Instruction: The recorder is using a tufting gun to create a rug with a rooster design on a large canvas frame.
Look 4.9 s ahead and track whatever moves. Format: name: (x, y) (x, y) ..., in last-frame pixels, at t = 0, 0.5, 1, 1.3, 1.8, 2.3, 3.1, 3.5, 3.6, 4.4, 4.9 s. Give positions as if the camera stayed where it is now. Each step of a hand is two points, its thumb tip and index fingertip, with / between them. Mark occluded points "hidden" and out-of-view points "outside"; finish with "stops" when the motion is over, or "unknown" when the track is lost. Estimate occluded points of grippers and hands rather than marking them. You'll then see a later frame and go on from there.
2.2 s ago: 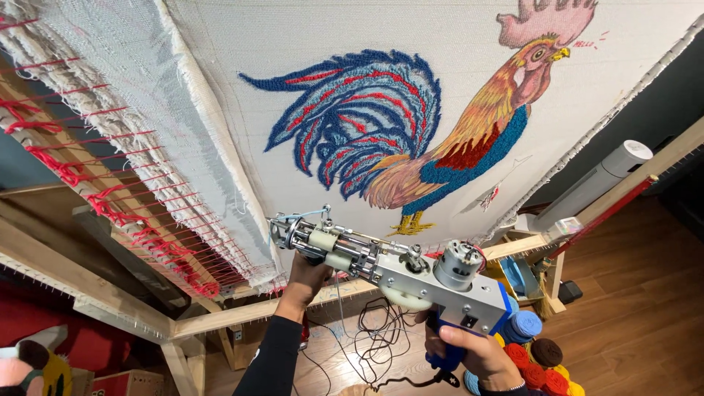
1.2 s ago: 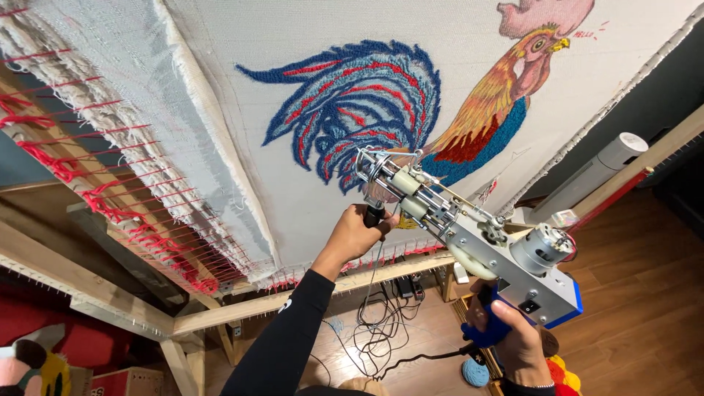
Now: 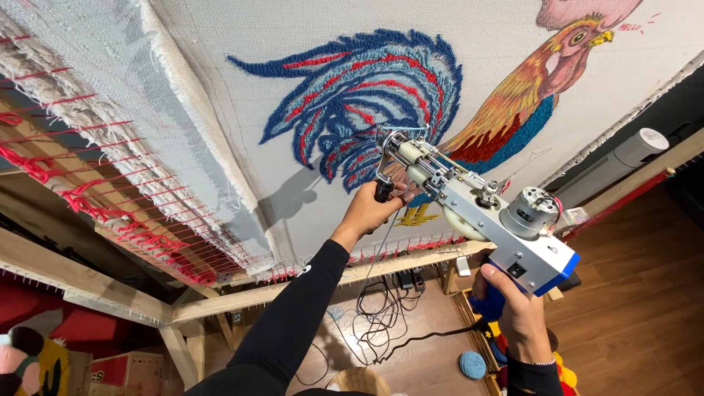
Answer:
silver and blue tufting gun: (482, 217) (474, 206) (447, 187) (448, 185) (438, 184) (456, 196) (488, 212) (484, 208) (481, 206) (444, 189) (441, 188)
left hand: (408, 198)/(403, 192) (406, 190)/(402, 186) (397, 160)/(391, 165) (393, 158)/(388, 154) (389, 155)/(383, 157) (401, 166)/(393, 168) (416, 177)/(414, 189) (411, 176)/(408, 188) (410, 175)/(406, 187) (382, 155)/(385, 154) (394, 155)/(391, 162)
right hand: (486, 268)/(487, 271) (478, 256)/(480, 256) (446, 234)/(450, 233) (447, 226)/(442, 228) (437, 232)/(443, 224) (464, 252)/(470, 240) (494, 264)/(496, 265) (487, 259)/(484, 255) (484, 257)/(485, 257) (438, 227)/(422, 233) (431, 236)/(432, 244)

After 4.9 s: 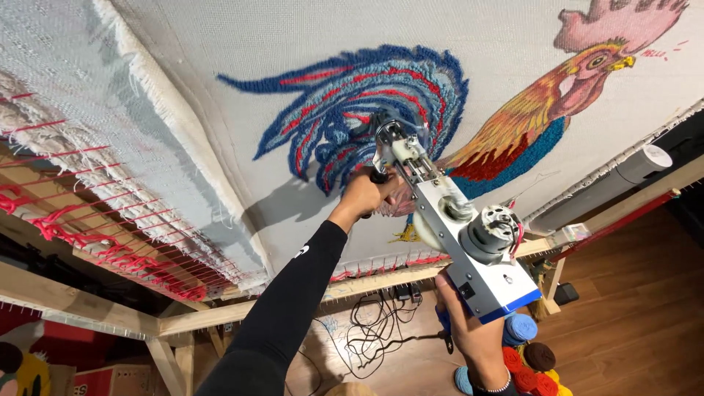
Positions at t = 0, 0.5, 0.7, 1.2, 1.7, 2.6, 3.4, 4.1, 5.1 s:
silver and blue tufting gun: (451, 222) (472, 230) (495, 252) (522, 275) (497, 279) (489, 270) (490, 269) (463, 245) (470, 241)
left hand: (400, 181)/(396, 186) (411, 189)/(407, 188) (425, 205)/(426, 210) (376, 160)/(396, 164) (406, 238)/(410, 218) (420, 229)/(419, 211) (423, 231)/(416, 230) (389, 200)/(388, 198) (405, 190)/(405, 184)
right hand: (441, 280)/(441, 288) (464, 294)/(465, 300) (492, 315)/(490, 310) (518, 346)/(503, 325) (500, 353)/(482, 336) (490, 337)/(471, 328) (492, 336)/(471, 325) (462, 297)/(437, 301) (461, 300)/(443, 295)

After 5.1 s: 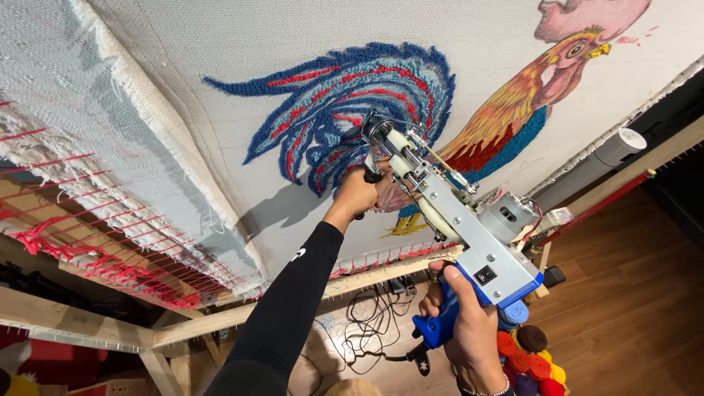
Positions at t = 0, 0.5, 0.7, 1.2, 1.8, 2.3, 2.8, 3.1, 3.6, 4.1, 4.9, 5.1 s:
silver and blue tufting gun: (458, 218) (492, 241) (497, 245) (480, 246) (469, 236) (440, 218) (449, 213) (459, 221) (507, 256) (516, 264) (482, 249) (479, 244)
left hand: (393, 175)/(392, 170) (416, 199)/(418, 197) (421, 202)/(420, 200) (409, 212)/(404, 208) (403, 207)/(399, 202) (379, 182)/(381, 179) (388, 174)/(384, 189) (395, 182)/(396, 189) (425, 210)/(421, 200) (429, 208)/(427, 209) (411, 219)/(402, 225) (412, 216)/(398, 217)
right hand: (452, 271)/(435, 269) (493, 306)/(472, 297) (498, 310)/(475, 300) (480, 308)/(460, 304) (466, 295)/(448, 291) (435, 270)/(422, 272) (442, 269)/(437, 271) (456, 281)/(455, 285) (507, 324)/(495, 301) (519, 340)/(497, 313) (489, 311)/(474, 299) (486, 305)/(473, 294)

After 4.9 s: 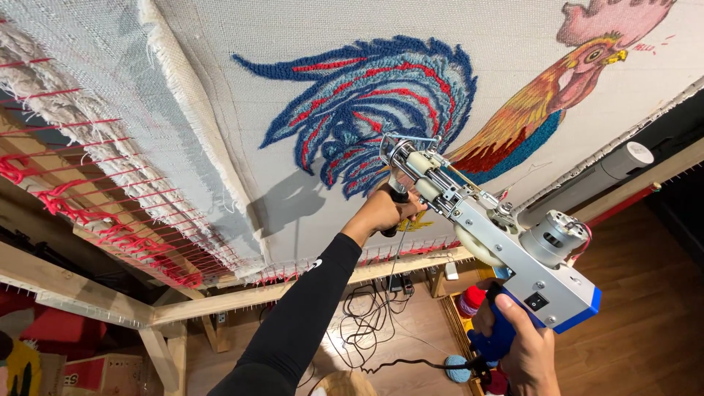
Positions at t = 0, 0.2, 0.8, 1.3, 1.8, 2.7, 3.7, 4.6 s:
silver and blue tufting gun: (495, 239) (493, 234) (467, 210) (459, 202) (453, 195) (510, 212) (567, 236) (557, 241)
left hand: (424, 208)/(415, 213) (425, 205)/(411, 205) (410, 176)/(403, 183) (406, 163)/(402, 174) (411, 160)/(426, 147) (426, 185)/(427, 185) (384, 128)/(379, 132) (388, 152)/(376, 157)
right hand: (501, 298)/(485, 287) (498, 292)/(484, 282) (462, 263)/(462, 270) (454, 257)/(453, 264) (460, 257)/(464, 239) (518, 275)/(514, 258) (579, 312)/(558, 282) (566, 313)/(554, 283)

